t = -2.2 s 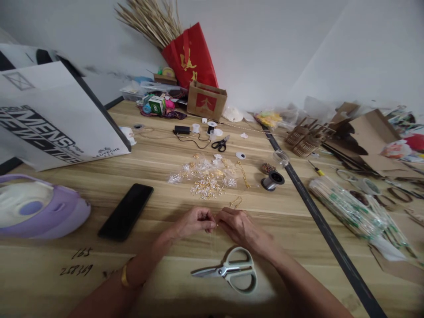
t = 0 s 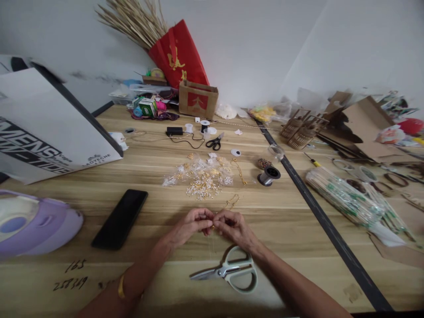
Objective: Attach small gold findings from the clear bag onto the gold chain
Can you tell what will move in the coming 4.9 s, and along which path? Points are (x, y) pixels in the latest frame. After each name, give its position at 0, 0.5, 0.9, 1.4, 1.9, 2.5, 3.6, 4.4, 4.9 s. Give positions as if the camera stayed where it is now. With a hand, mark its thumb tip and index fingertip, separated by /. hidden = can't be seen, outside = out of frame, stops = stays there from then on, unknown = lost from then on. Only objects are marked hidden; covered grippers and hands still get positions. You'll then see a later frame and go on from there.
left hand: (214, 224)/(214, 222) (216, 229)/(214, 228) (216, 225)/(213, 229) (214, 219)/(210, 223) (215, 223)/(210, 227) (217, 226)/(212, 228) (217, 225)/(212, 229) (214, 227)/(212, 230) (216, 228)/(214, 232)
right hand: (215, 223)/(215, 227) (215, 221)/(215, 225) (216, 220)/(215, 223) (220, 222)/(217, 224) (220, 224)/(217, 225) (221, 220)/(218, 223) (222, 220)/(220, 219) (223, 221)/(224, 224) (221, 222)/(220, 225)

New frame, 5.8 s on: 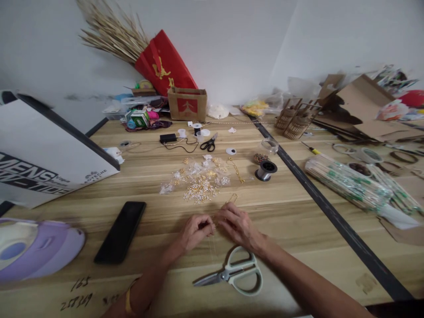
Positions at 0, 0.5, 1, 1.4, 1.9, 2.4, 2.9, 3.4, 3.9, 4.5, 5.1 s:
left hand: (214, 226)/(212, 234) (214, 227)/(213, 235) (214, 228)/(212, 235) (214, 227)/(212, 235) (216, 223)/(212, 229) (218, 224)/(215, 230) (218, 218)/(214, 224) (214, 217)/(212, 220) stops
right hand: (221, 222)/(215, 220) (221, 221)/(220, 224) (221, 234)/(219, 235) (222, 232)/(219, 234) (221, 232)/(219, 233) (221, 228)/(219, 232) (225, 227)/(222, 230) (224, 224)/(225, 231) (226, 227)/(228, 232) stops

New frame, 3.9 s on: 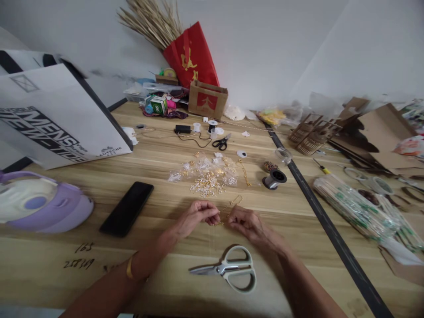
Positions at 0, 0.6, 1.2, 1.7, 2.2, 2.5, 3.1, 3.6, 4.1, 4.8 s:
left hand: (219, 212)/(218, 216) (219, 214)/(218, 215) (221, 213)/(219, 216) (219, 211)/(217, 214) (218, 212)/(217, 214) (218, 210)/(216, 213) (219, 210)/(216, 213) (220, 212)/(217, 216) (218, 220)/(220, 223) (218, 224)/(223, 226)

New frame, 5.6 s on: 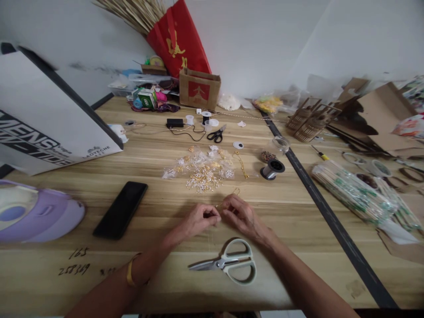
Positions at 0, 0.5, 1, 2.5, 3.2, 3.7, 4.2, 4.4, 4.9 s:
right hand: (225, 212)/(222, 211) (223, 218)/(222, 219) (223, 217)/(222, 221) (226, 212)/(218, 209) (222, 213)/(220, 217) (221, 213)/(221, 216) (223, 208)/(224, 214) stops

